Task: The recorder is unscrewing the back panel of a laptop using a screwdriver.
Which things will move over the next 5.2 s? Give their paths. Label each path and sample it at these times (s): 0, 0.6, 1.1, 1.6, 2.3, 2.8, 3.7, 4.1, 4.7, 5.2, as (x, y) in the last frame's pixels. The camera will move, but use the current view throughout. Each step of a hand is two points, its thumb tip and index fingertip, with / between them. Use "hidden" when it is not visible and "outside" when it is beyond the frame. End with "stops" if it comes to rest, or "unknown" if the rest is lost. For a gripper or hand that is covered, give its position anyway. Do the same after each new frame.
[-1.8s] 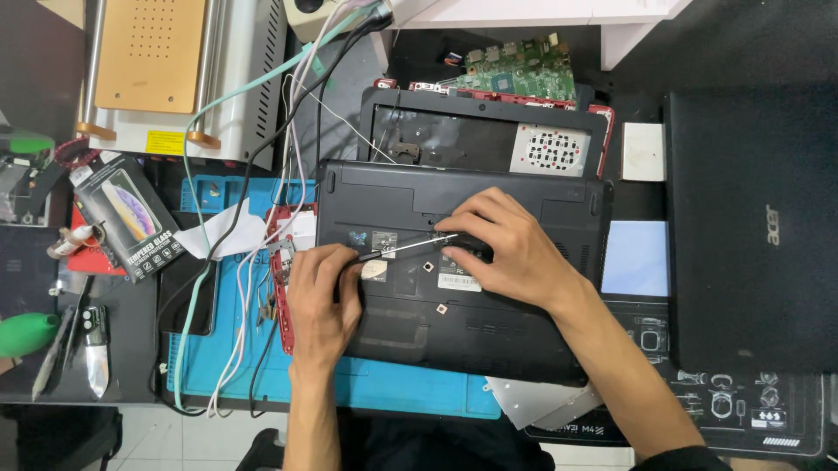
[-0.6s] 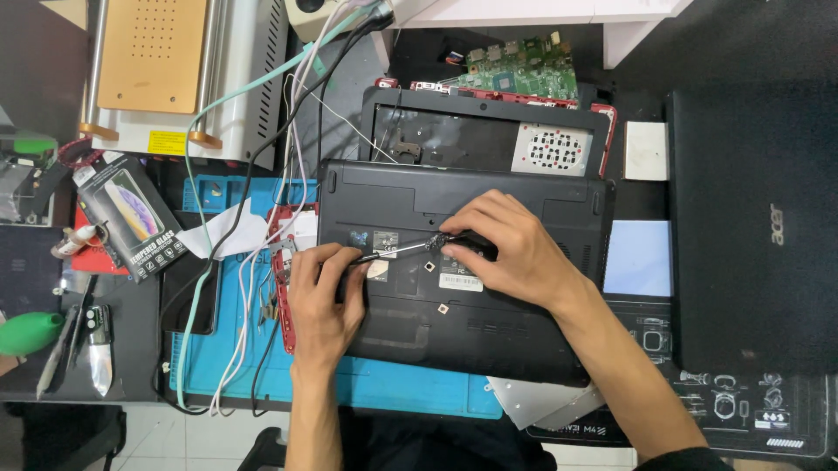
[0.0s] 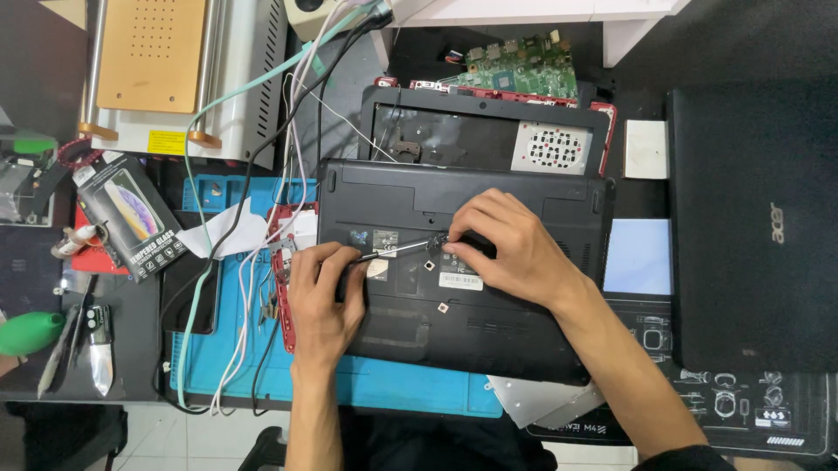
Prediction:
right hand: (451, 250)/(458, 239) (448, 251)/(446, 241) (445, 262)/(441, 242) (447, 257)/(445, 242) (446, 259)/(439, 239) (445, 260)/(443, 243) (459, 231)/(452, 225) (462, 223)/(457, 210) (456, 231)/(463, 223) (459, 227)/(458, 216)

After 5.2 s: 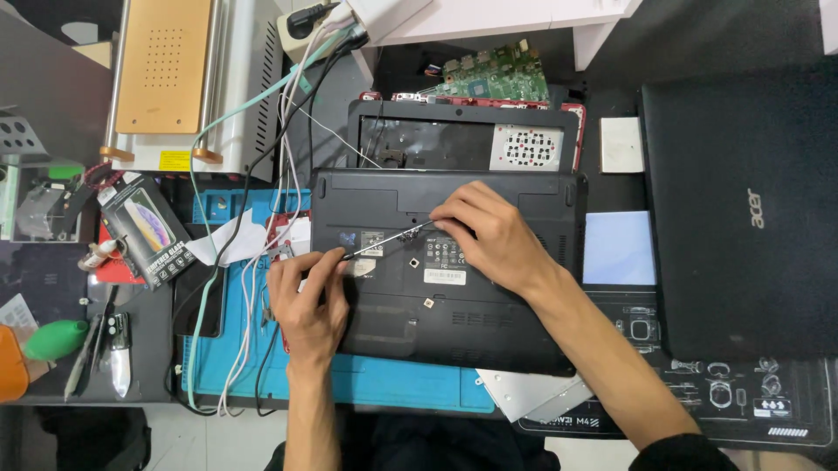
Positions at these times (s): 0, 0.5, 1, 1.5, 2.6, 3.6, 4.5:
black-handled screwdriver: (367, 249) (361, 247) (362, 230) (407, 224) hidden hidden (390, 220)
left hand: (343, 263)/(338, 251) (330, 270)/(325, 251) (315, 255)/(333, 229) (360, 251)/(377, 222) (388, 240)/(396, 206) (381, 243)/(386, 220) (327, 242)/(350, 208)
right hand: (441, 226)/(439, 216) (440, 229)/(436, 218) (435, 237)/(428, 204) (431, 241)/(426, 204) (432, 244)/(429, 206) (432, 243)/(428, 205) (436, 230)/(437, 218)

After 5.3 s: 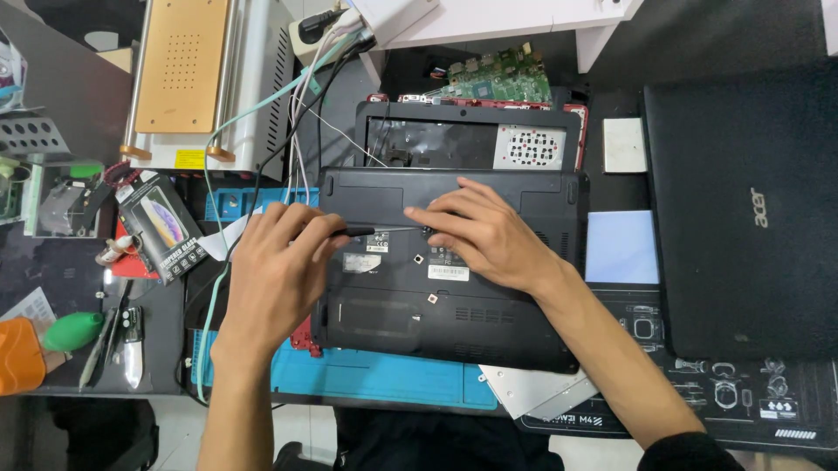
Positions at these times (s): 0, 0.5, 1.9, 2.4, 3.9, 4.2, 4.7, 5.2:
black-handled screwdriver: (371, 230) (361, 230) (352, 225) (400, 219) hidden hidden hidden hidden
left hand: (342, 239)/(336, 226) (329, 240)/(323, 226) (319, 241)/(320, 222) (354, 236)/(364, 213) (399, 235)/(404, 213) (394, 232)/(398, 210) (407, 233)/(407, 213) (376, 228)/(378, 211)
right hand: (431, 244)/(412, 210) (436, 237)/(439, 218) (443, 230)/(434, 197) (445, 229)/(437, 203) stops

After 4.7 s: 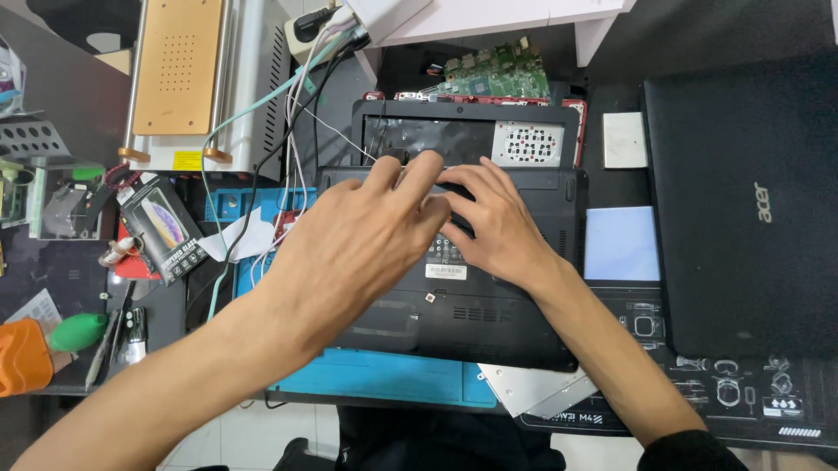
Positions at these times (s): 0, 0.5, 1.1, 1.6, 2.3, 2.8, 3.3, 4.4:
left hand: (396, 229)/(396, 209) (364, 224)/(366, 207) (308, 239)/(329, 204) (302, 267)/(313, 237) (190, 352)/(205, 313) (213, 335)/(221, 296) (220, 338)/(219, 308) (223, 352)/(237, 307)
right hand: (441, 226)/(439, 201) (439, 227)/(433, 201) (430, 231)/(428, 213) (424, 238)/(418, 218) (388, 298)/(350, 260) (321, 324)/(305, 257) (320, 337)/(298, 269) (319, 338)/(300, 271)

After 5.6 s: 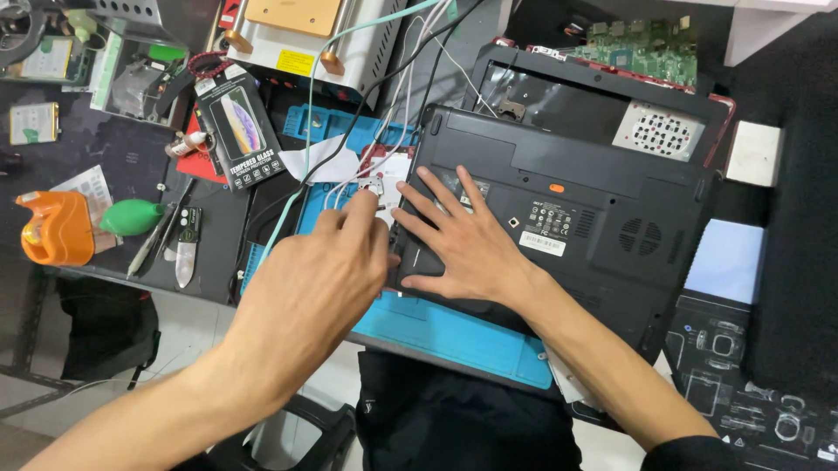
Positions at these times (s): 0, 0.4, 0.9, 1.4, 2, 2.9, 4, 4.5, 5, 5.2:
black-handled screwdriver: hidden hidden hidden (391, 236) (401, 249) (415, 267) (448, 268) stops
left hand: (343, 272)/(354, 239) (348, 279)/(369, 242) (366, 266)/(367, 240) (347, 274)/(363, 241) (354, 284)/(372, 249) (382, 274)/(381, 251) (421, 279)/(420, 258) stops
right hand: (403, 287)/(396, 210) (410, 287)/(402, 214) (411, 285)/(402, 214) (411, 286)/(400, 215) (412, 286)/(401, 219) (496, 278)/(494, 259) (515, 280)/(525, 260) (518, 274)/(533, 261) (516, 263)/(527, 254) (520, 261)/(528, 252)

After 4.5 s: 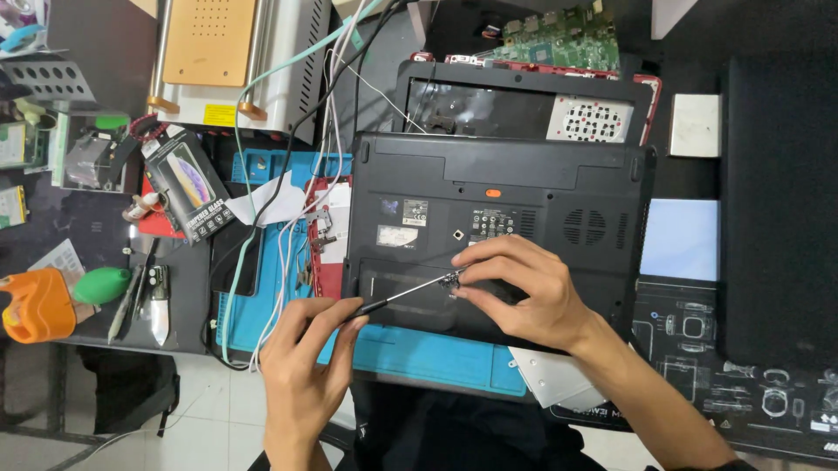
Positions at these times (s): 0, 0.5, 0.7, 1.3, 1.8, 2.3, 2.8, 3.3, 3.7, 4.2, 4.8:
black-handled screwdriver: (386, 302) (388, 296) (389, 296) (391, 290) (393, 292) (411, 293) (413, 292) (384, 292) (385, 314) (385, 311) (263, 343)
left hand: (361, 318)/(354, 300) (363, 315)/(356, 297) (365, 315)/(358, 298) (366, 311)/(359, 296) (371, 312)/(362, 295) (388, 313)/(378, 297) (392, 311)/(382, 296) (363, 315)/(354, 302) (360, 330)/(351, 318) (362, 328)/(350, 311) (239, 368)/(231, 347)
right hand: (461, 294)/(469, 280) (457, 283)/(463, 274) (460, 281)/(463, 273) (460, 276)/(465, 265) (461, 271)/(464, 261) (465, 269)/(469, 262) (465, 267)/(469, 258) (488, 244)/(496, 243) (495, 251)/(491, 247) (491, 256)/(490, 250) (438, 319)/(414, 275)

